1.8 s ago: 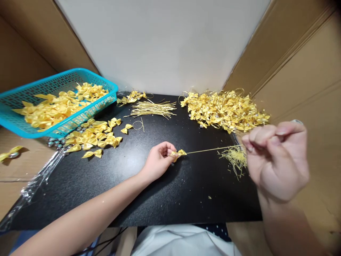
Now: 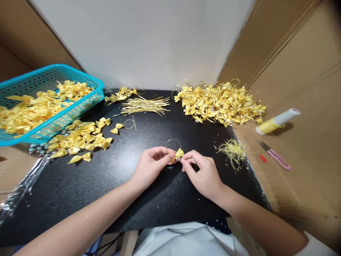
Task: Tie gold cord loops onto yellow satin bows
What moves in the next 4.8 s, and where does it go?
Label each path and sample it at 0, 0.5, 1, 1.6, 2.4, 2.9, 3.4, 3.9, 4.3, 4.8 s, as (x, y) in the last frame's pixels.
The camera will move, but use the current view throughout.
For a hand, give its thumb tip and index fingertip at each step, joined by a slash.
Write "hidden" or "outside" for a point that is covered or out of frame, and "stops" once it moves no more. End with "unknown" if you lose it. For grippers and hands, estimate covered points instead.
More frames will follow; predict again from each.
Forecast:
yellow satin bow: (177, 155) (179, 155) (180, 154) (180, 156) (180, 159) (179, 158) (179, 159) (176, 164) (175, 166) (175, 167)
thin gold cord: (173, 142) (175, 142) (174, 142) (177, 143) (175, 147) (173, 147) (172, 146) (170, 150) (170, 156) (169, 157)
left hand: (178, 156)/(177, 157) (179, 153)/(177, 159) (178, 154)/(172, 160) (180, 157)/(178, 161) (180, 162)/(177, 157) (180, 161)/(176, 157) (179, 160)/(177, 157) (177, 160)/(174, 166) (174, 164)/(176, 166) (173, 165)/(175, 169)

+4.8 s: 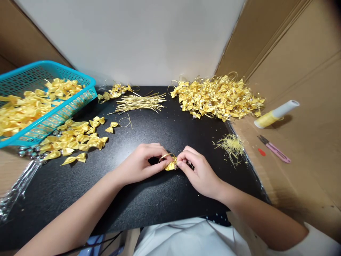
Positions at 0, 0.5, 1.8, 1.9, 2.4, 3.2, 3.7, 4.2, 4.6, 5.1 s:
yellow satin bow: (172, 164) (172, 162) (175, 163) (175, 163) (175, 161) (176, 160) (176, 160) (177, 157) (176, 156) (178, 154)
thin gold cord: (166, 155) (167, 153) (176, 174) (177, 174) (176, 175) (176, 175) (176, 175) (177, 175) stops
right hand: (179, 162)/(179, 169) (176, 166)/(177, 170) (175, 173)/(178, 172) (176, 173)/(178, 173) (176, 173)/(179, 173) (175, 172)/(178, 173) (175, 172)/(178, 173) (174, 169)/(180, 172) (174, 167)/(179, 170) (173, 161)/(178, 166)

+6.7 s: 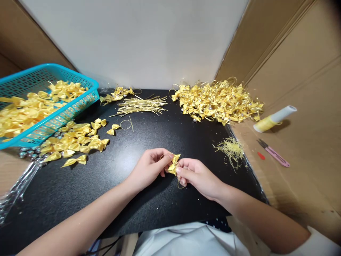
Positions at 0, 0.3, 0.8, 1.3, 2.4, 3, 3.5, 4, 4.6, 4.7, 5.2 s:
yellow satin bow: (174, 164) (176, 159) (176, 158) (174, 156) (174, 158) (174, 160) (174, 160) (174, 163) (174, 169) (173, 169) (171, 150)
thin gold cord: (178, 182) (179, 179) (179, 178) (178, 177) (179, 174) (197, 147) (199, 143) (196, 150) (196, 153) (196, 151) (192, 134)
left hand: (177, 155)/(174, 163) (179, 160)/(175, 157) (179, 162)/(174, 156) (178, 161)/(172, 154) (175, 164)/(172, 156) (176, 163)/(170, 155) (176, 164)/(170, 157) (176, 166)/(178, 161) (176, 171)/(173, 174) (176, 171)/(173, 174) (174, 155)/(171, 149)
right hand: (172, 168)/(177, 173) (174, 165)/(178, 170) (176, 163)/(178, 167) (176, 165)/(178, 171) (176, 161)/(177, 161) (227, 127)/(223, 133) (233, 105)/(232, 112) (222, 115)/(227, 120) (231, 109)/(237, 119) (233, 105)/(239, 117) (213, 104)/(215, 108)

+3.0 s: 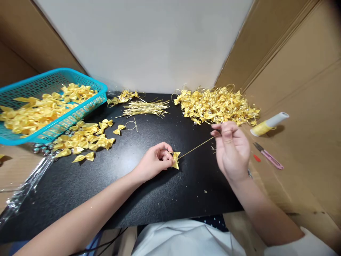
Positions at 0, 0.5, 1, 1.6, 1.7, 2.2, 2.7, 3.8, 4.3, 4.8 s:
yellow satin bow: (175, 159) (175, 159) (175, 162) (174, 167) (174, 168) (172, 150) (173, 137) (179, 138) (181, 140) (202, 136)
thin gold cord: (196, 147) (198, 143) (196, 150) (195, 152) (195, 151) (192, 135) (183, 119) (189, 122) (193, 123) (197, 119)
left hand: (177, 162)/(172, 155) (176, 163)/(171, 156) (177, 165)/(179, 161) (177, 169)/(174, 172) (176, 170)/(174, 172) (175, 155)/(172, 150) (176, 137)/(178, 134) (181, 135)/(182, 140) (182, 139)/(186, 137) (196, 127)/(195, 121)
right hand: (223, 130)/(220, 135) (228, 110)/(228, 116) (219, 118)/(223, 123) (225, 114)/(231, 122) (227, 111)/(233, 121) (211, 109)/(212, 113) (185, 89)/(188, 92) (209, 76)/(215, 78) (212, 77)/(219, 79) (206, 78)/(208, 81)

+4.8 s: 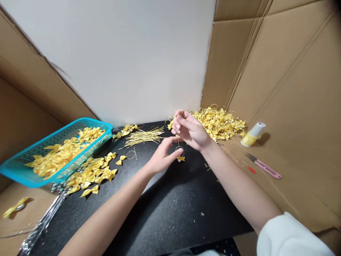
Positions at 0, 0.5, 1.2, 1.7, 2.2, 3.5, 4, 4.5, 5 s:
yellow satin bow: (181, 159) (165, 151) (165, 152) (168, 152) (171, 163) (168, 163) (172, 155) (176, 152) (176, 153)
thin gold cord: (178, 144) (167, 141) (166, 142) (168, 143) (170, 151) (169, 156) (173, 159) (174, 147) (177, 145)
left hand: (181, 150)/(182, 144) (162, 128)/(168, 131) (165, 139)/(170, 146) (164, 143)/(170, 150) (173, 150)/(175, 162) (171, 147)/(173, 155) (172, 165)/(170, 161) (172, 152)/(173, 151) (176, 146)/(175, 147)
right hand: (174, 116)/(178, 117) (167, 135)/(171, 135) (169, 140)/(166, 142) (169, 140)/(164, 136) (165, 149)/(166, 147) (171, 161)/(171, 158) (178, 157)/(177, 157) (180, 150)/(177, 152) (180, 142)/(179, 145)

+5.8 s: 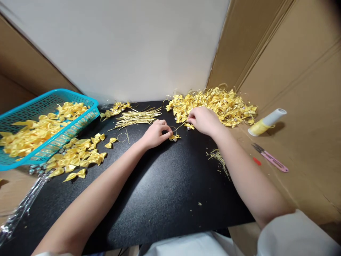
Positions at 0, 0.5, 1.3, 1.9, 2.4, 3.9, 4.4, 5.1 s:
yellow satin bow: (174, 137) (174, 138) (173, 138) (171, 140) (173, 140) (174, 140) (174, 141) (174, 145)
thin gold cord: (180, 127) (171, 133) (169, 136) (168, 136) (172, 134) (176, 130) stops
left hand: (172, 132)/(172, 136) (173, 134)/(170, 139) (170, 135)/(165, 140) (170, 136)/(166, 140) (172, 134)/(169, 138) (173, 135)/(172, 136) (173, 137)/(173, 132) (175, 141)/(173, 135)
right hand: (190, 120)/(189, 123) (173, 141)/(175, 140) (170, 138)/(172, 140) (169, 137)/(171, 139) (171, 133)/(172, 135) (176, 125)/(177, 128) (178, 123)/(179, 127) (181, 122)/(182, 127)

